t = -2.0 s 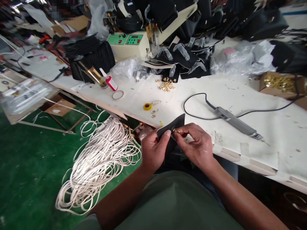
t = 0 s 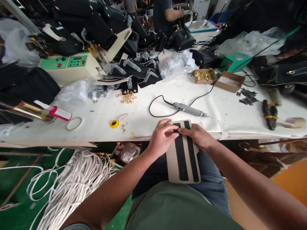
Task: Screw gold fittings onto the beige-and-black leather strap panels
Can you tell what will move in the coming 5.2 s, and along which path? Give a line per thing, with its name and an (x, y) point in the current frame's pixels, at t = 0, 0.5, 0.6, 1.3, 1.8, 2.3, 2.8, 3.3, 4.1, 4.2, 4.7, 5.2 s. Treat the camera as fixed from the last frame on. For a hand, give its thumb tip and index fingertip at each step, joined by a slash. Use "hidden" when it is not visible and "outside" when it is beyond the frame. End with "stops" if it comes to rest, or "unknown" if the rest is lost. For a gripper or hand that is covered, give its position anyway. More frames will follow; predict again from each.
beige-and-black leather strap panel: (183, 152) (184, 155) (183, 149) (182, 144) (182, 140) (176, 143) (177, 142) (179, 144) (182, 143) (182, 143) (185, 143) (186, 144)
left hand: (177, 135)/(178, 129) (176, 139)/(176, 134) (176, 136)/(176, 131) (174, 129)/(173, 124) (174, 128)/(174, 124) (171, 125)/(173, 123) (171, 126)/(172, 123) (173, 127)/(173, 123) stops
right hand: (179, 131)/(177, 133) (177, 136)/(178, 141) (177, 133)/(179, 137) unknown

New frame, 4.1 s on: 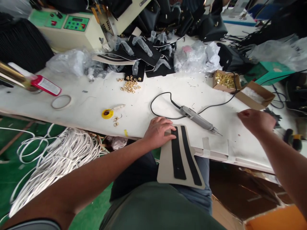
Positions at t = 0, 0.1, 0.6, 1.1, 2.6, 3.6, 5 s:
beige-and-black leather strap panel: (179, 157) (180, 157) (183, 159) (185, 161) (182, 155) (184, 160) (181, 151)
gray electric screwdriver: (199, 119) (199, 119) (199, 119) (199, 119) (208, 108) hidden (201, 95)

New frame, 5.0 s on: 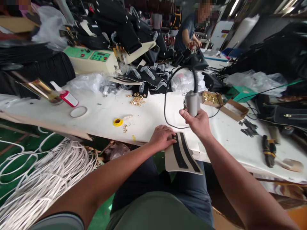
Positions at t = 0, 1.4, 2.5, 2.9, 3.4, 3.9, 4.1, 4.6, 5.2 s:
beige-and-black leather strap panel: (181, 153) (159, 163) (136, 164) (142, 171) (162, 180) (175, 183) (176, 183) (174, 183) (172, 179)
gray electric screwdriver: (192, 105) (209, 133) stops
gold ring fitting: (126, 127) (126, 127) (126, 130) (134, 132) (164, 170) (175, 174) (177, 172) (175, 173) (174, 174)
left hand: (176, 142)/(175, 136) (142, 153)/(142, 149) (130, 167)/(133, 163) (135, 175)/(137, 173) (155, 181)/(158, 177) (171, 189)/(173, 180) (170, 186)/(174, 180) (170, 185)/(173, 179) (173, 184)/(172, 177)
right hand: (180, 114)/(185, 116) (168, 156)/(170, 149) (126, 129)/(126, 130) (132, 134)/(135, 133) (164, 172)/(164, 171) (177, 178)/(175, 176) (179, 175)/(176, 174) (176, 178)/(173, 178) (179, 183)/(174, 176)

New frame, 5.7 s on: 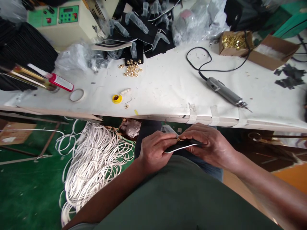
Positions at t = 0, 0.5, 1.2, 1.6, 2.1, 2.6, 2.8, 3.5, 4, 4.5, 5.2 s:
beige-and-black leather strap panel: (179, 144) (176, 133) (172, 127) (172, 128) (171, 128) (171, 126) (172, 125) (174, 127) (175, 128) stops
left hand: (176, 145)/(180, 143) (176, 127)/(179, 127) (177, 108)/(175, 96) (180, 109)/(180, 105) (179, 107)/(181, 104) (179, 105)/(182, 104) (179, 105)/(181, 104) (180, 107)/(181, 104) stops
right hand: (184, 145)/(181, 141) (184, 127)/(184, 127) (181, 103)/(190, 107) (182, 105)/(187, 107) (184, 104)/(184, 98) (195, 94)/(196, 90) (241, 77)/(239, 78) (258, 77)/(257, 80) (261, 74)/(262, 77) (182, 105)/(185, 109) (180, 104)/(185, 106)

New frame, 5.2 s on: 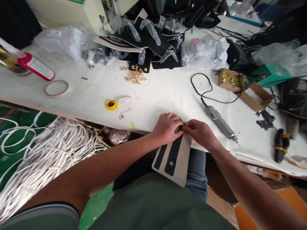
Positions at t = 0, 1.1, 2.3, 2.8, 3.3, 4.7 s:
gray electric screwdriver: (221, 123) hidden (220, 112) (218, 113) (213, 114) (240, 129)

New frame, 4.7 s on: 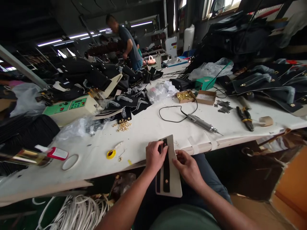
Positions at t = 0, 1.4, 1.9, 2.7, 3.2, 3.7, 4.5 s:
beige-and-black leather strap panel: (167, 167) (166, 167) (167, 166) (171, 155) (162, 149) (161, 153) (165, 154)
gold ring fitting: hidden hidden hidden (176, 172) (171, 163) (169, 166) (171, 169)
gold ring fitting: hidden (165, 151) (166, 150) (164, 136) (154, 132) (153, 136) (159, 137)
left hand: (165, 147)/(163, 143) (156, 151)/(161, 153) (157, 150)/(162, 151) (167, 156)/(170, 153) (160, 152)/(163, 153) (160, 153)/(162, 161) (163, 152)/(164, 161)
right hand: (173, 159)/(172, 155) (165, 156)/(166, 153) (166, 156)/(168, 152) (178, 140)/(179, 139) (171, 166)/(173, 165) (172, 168)/(168, 166) (178, 175)/(172, 170)

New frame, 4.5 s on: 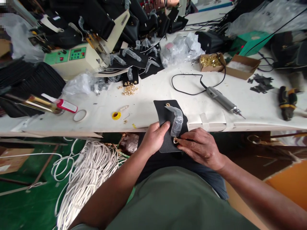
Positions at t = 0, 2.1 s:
left hand: (171, 122)/(170, 131) (166, 114)/(167, 119)
right hand: (182, 147)/(177, 142) (182, 63)/(183, 62)

